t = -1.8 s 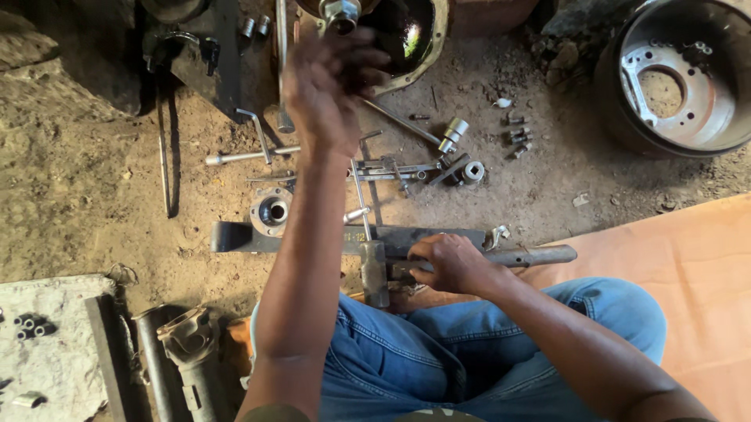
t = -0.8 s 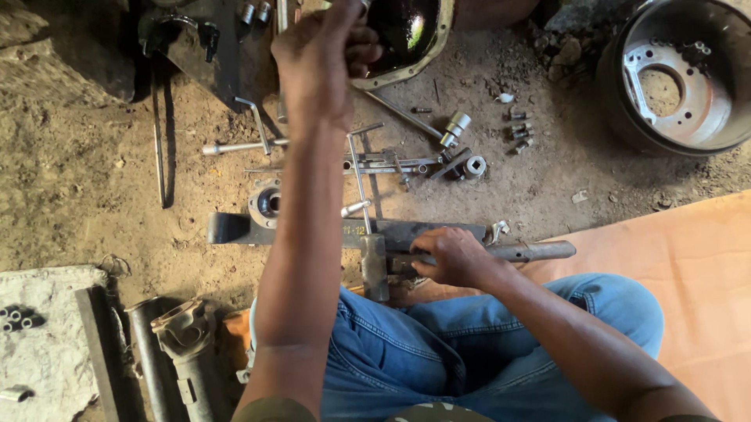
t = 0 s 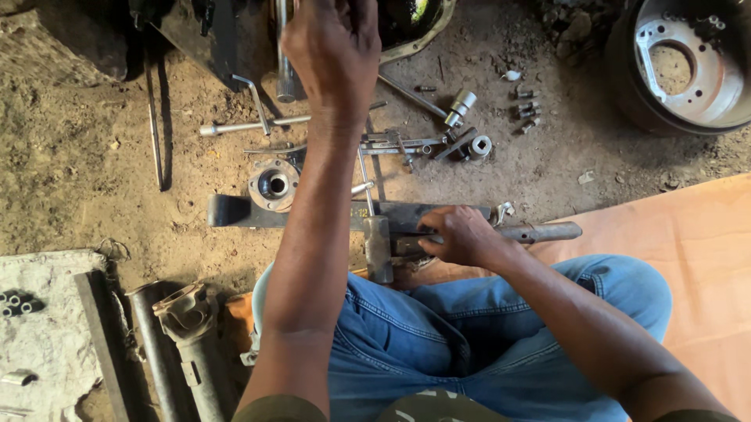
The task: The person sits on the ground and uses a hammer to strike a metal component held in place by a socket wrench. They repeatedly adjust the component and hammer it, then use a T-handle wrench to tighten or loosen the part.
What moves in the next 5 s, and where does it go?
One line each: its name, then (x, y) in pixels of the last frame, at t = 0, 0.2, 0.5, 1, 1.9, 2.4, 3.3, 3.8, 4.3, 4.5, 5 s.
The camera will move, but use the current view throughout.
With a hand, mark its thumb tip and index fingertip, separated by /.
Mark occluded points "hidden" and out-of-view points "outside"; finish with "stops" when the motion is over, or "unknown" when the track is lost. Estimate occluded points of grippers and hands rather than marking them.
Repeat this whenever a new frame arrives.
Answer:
sledgehammer with metal handle: (440, 243) (441, 241) (441, 238) (439, 232) (442, 239) (442, 238) (444, 201) (458, 224) (467, 190) (549, 253) (482, 226)
short chrome socket extension: hidden hidden hidden hidden (376, 25) (375, 17) (373, 27) (375, 20) (381, 20) (378, 10) (382, 15)
left hand: outside outside outside (317, 51)/(314, 72) (374, 22)/(392, 32) outside/(383, 15) outside/(382, 1) outside/(380, 8) outside outside outside/(397, 6)
right hand: (423, 245)/(425, 230) (423, 243)/(425, 228) (424, 243)/(427, 229) (429, 259)/(424, 223) (430, 254)/(430, 235) (427, 254)/(428, 233) (450, 210)/(461, 167) (435, 160)/(451, 158) (478, 190)/(487, 174) (528, 225)/(549, 211) (477, 232)/(478, 223)

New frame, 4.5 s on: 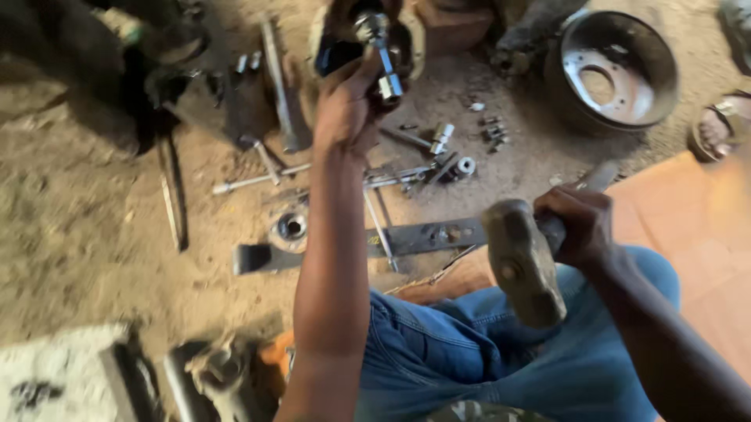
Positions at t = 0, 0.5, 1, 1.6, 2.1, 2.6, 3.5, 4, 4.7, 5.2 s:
sledgehammer with metal handle: (540, 246) (467, 246) (463, 246) (436, 188) (421, 156) (426, 157) (454, 200) (435, 179) (450, 190) (465, 199)
short chrome socket extension: (386, 69) (390, 73) (394, 74) (390, 68) (392, 66) (396, 64) (394, 66) (395, 65) (404, 78) (393, 68)
left hand: (372, 56)/(387, 58) (383, 60)/(399, 67) (389, 59)/(399, 65) (384, 49)/(395, 55) (383, 47)/(396, 57) (389, 45)/(399, 54) (390, 52)/(398, 53) (389, 45)/(395, 51) (392, 41)/(400, 44) (389, 53)/(397, 56)
right hand: (519, 227)/(534, 213) (464, 252)/(463, 245) (461, 252)/(465, 243) (427, 182)/(443, 168) (417, 162)/(424, 141) (427, 167)/(434, 153) (451, 210)/(463, 203) (428, 170)/(439, 157) (441, 177)/(447, 169) (460, 202)/(467, 195)

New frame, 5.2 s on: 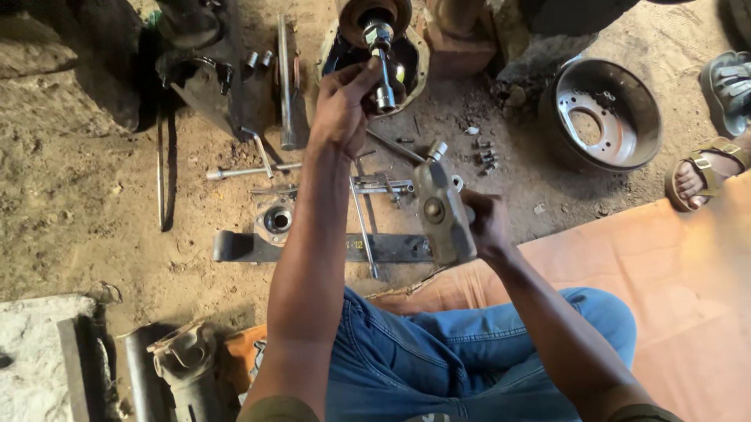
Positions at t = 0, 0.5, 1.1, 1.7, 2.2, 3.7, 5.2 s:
sledgehammer with metal handle: (452, 213) (428, 206) (411, 161) (417, 166) (427, 221) (446, 174) (413, 161)
short chrome socket extension: (383, 81) (380, 80) (386, 76) (396, 90) (382, 80) (390, 85) (389, 75)
right hand: (446, 216)/(454, 209) (426, 196)/(440, 196) (408, 159)/(415, 155) (411, 171)/(412, 170) (429, 222)/(437, 212) (436, 204)/(449, 190) (414, 166)/(425, 164)

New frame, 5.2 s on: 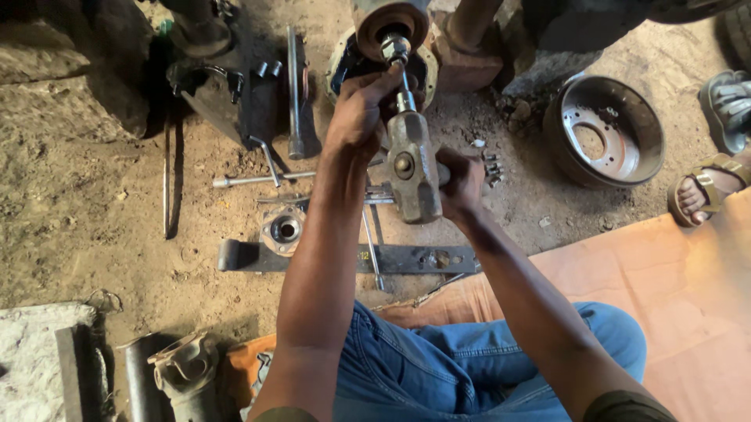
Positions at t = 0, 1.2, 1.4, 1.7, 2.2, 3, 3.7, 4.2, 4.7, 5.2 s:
sledgehammer with metal handle: (421, 169) (435, 225) (438, 223) (425, 168) (422, 170) (451, 206) (427, 195) (549, 253) (465, 189) (459, 268)
short chrome socket extension: (404, 86) (399, 89) (402, 91) (405, 87) (404, 87) (400, 100) (400, 89) (401, 84) (383, 99) (382, 136)
left hand: (399, 69)/(408, 81) (396, 70)/(405, 79) (398, 68)/(407, 74) (398, 68)/(410, 79) (397, 65)/(409, 76) (392, 79)/(404, 88) (392, 66)/(402, 73) (390, 56)/(405, 67) (366, 81)/(379, 96) (382, 115)/(389, 116)
right hand: (422, 173)/(432, 172) (432, 230)/(446, 224) (437, 215)/(448, 216) (425, 175)/(435, 173) (429, 176)/(430, 170) (450, 214)/(449, 208) (430, 184)/(440, 191) (443, 191)/(448, 192) (445, 216)/(452, 209) (453, 274)/(456, 263)

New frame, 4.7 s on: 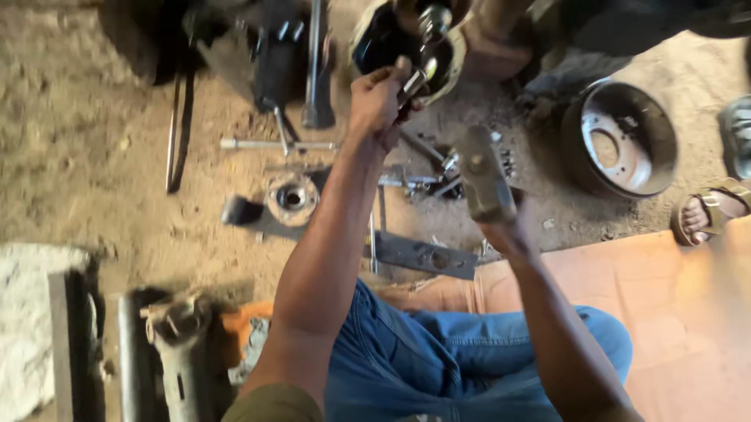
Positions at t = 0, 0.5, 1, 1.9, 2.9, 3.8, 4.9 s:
sledgehammer with metal handle: (487, 182) (470, 260) (459, 268) stops
short chrome socket extension: (415, 81) (407, 119) (425, 97) (402, 85) (406, 70) (408, 97) (434, 73)
left hand: (400, 61)/(411, 77) (409, 98)/(416, 100) (427, 87)/(430, 89) (411, 37)/(419, 52) (422, 30)/(423, 54) (411, 47)/(416, 77) (429, 61)/(436, 64)
right hand: (464, 207)/(471, 201) (463, 265)/(466, 255) (455, 274)/(454, 266) stops

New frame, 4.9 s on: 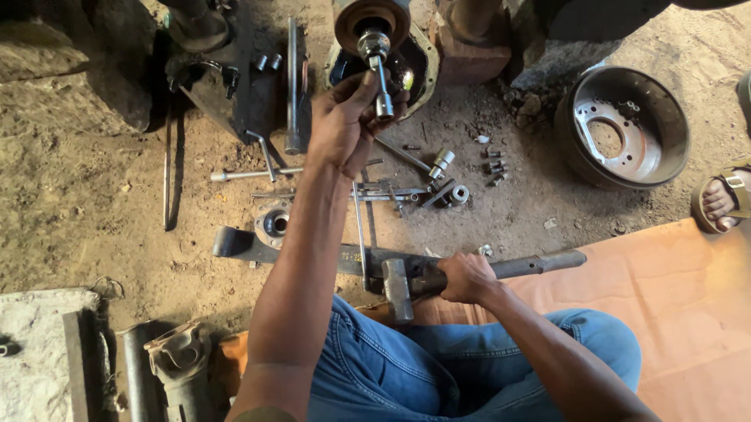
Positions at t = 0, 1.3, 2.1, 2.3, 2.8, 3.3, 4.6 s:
sledgehammer with metal handle: (454, 278) (455, 278) (418, 216) (406, 176) (407, 181) (468, 323) (411, 181)
left hand: (371, 77)/(384, 78) (370, 73)/(387, 78) (371, 64)/(384, 71) (370, 67)/(386, 73) (373, 65)/(386, 75) (370, 68)/(385, 70) (367, 61)/(384, 71)
right hand: (448, 291)/(448, 278) (449, 291)/(447, 277) (415, 210)/(429, 194) (395, 197)/(406, 176) (400, 192)/(416, 178) (422, 219)/(433, 203) (407, 187)/(421, 180)

